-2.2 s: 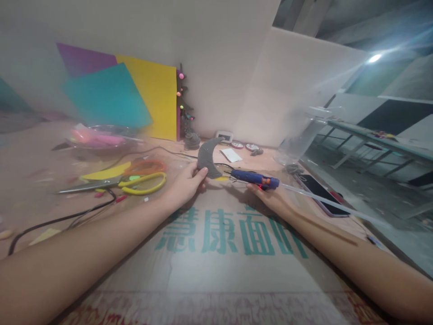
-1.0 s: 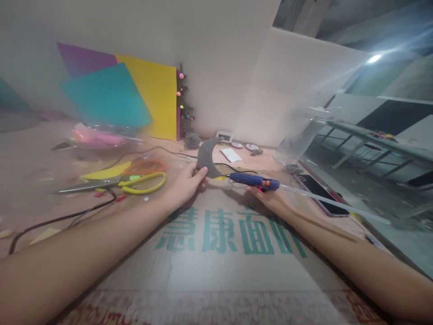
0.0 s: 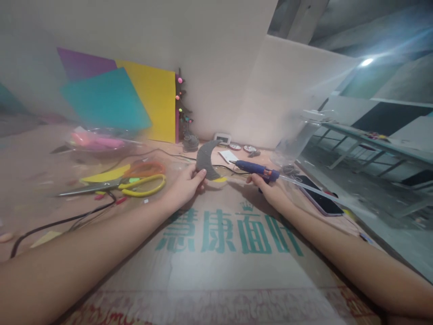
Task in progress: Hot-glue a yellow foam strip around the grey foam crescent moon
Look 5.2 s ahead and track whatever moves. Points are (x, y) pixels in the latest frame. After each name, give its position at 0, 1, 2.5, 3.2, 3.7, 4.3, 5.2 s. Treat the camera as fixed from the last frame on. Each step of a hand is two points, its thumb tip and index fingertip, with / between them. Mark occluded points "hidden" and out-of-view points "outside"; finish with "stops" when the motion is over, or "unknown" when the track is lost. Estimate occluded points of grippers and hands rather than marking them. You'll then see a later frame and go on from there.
grey foam crescent moon with yellow strip: (204, 160) (205, 160) (204, 160) (210, 167) (211, 167) (214, 169) (208, 161)
blue hot glue gun: (258, 170) hidden (246, 153) stops
left hand: (210, 171)/(206, 174) (210, 171)/(207, 176) (209, 172)/(206, 175) (212, 178)/(208, 184) (215, 179)/(210, 184) (215, 181)/(211, 189) (213, 173)/(207, 180)

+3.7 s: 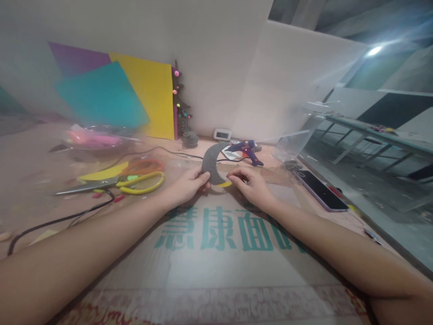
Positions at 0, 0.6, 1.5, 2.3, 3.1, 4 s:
grey foam crescent moon with yellow strip: (210, 163) (212, 165) (206, 157) (203, 164) (199, 163) (203, 162)
left hand: (214, 175)/(209, 180) (214, 177)/(211, 185) (211, 169)/(206, 177) (211, 169)/(201, 186) (207, 169)/(196, 186) (210, 167)/(201, 184)
right hand: (231, 176)/(228, 179) (235, 173)/(233, 176) (228, 181)/(231, 186) (221, 197)/(224, 197) (223, 193)/(225, 196) (239, 167)/(249, 176)

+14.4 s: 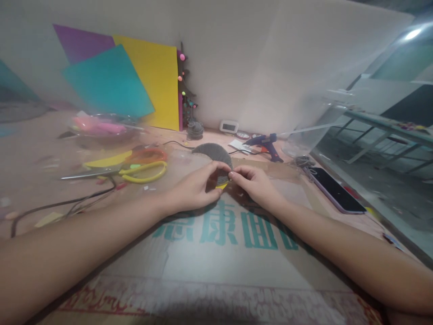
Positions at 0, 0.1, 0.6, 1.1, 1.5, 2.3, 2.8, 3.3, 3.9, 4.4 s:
left hand: (221, 190)/(229, 172) (221, 189)/(229, 174) (221, 187)/(227, 174) (221, 187)/(226, 174) (222, 187)/(226, 175) (218, 187)/(224, 177) (219, 188)/(225, 175) (216, 171)/(217, 165) (217, 171)/(216, 166) (220, 178)/(222, 172)

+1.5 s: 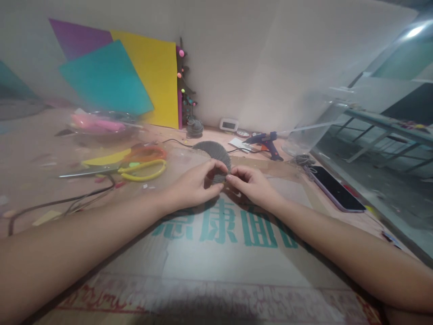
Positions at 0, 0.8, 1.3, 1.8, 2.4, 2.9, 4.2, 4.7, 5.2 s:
left hand: (221, 185)/(226, 174) (218, 185)/(224, 176) (219, 186)/(225, 174) (216, 170)/(217, 163) (217, 169)/(215, 164) (220, 176)/(222, 170) (223, 185)/(224, 170) (225, 179)/(224, 169) (210, 164)/(213, 163)
right hand: (226, 177)/(230, 184) (225, 180)/(229, 187) (226, 179)/(228, 186) (229, 173)/(225, 177) (228, 176)/(226, 182) (229, 175)/(231, 182) (228, 177)/(230, 185) (227, 176)/(232, 185) (232, 170)/(233, 180)

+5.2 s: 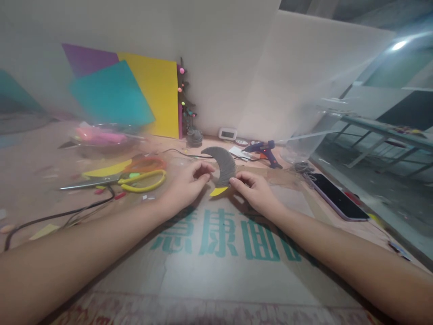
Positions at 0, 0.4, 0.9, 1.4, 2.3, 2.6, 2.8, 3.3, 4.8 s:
left hand: (210, 174)/(212, 173) (211, 175)/(211, 171) (212, 177)/(214, 175) (214, 180)/(213, 178) (212, 175)/(211, 173) (219, 185)/(220, 179) (216, 182)/(217, 176) (215, 183)/(217, 178) (213, 195)/(222, 186)

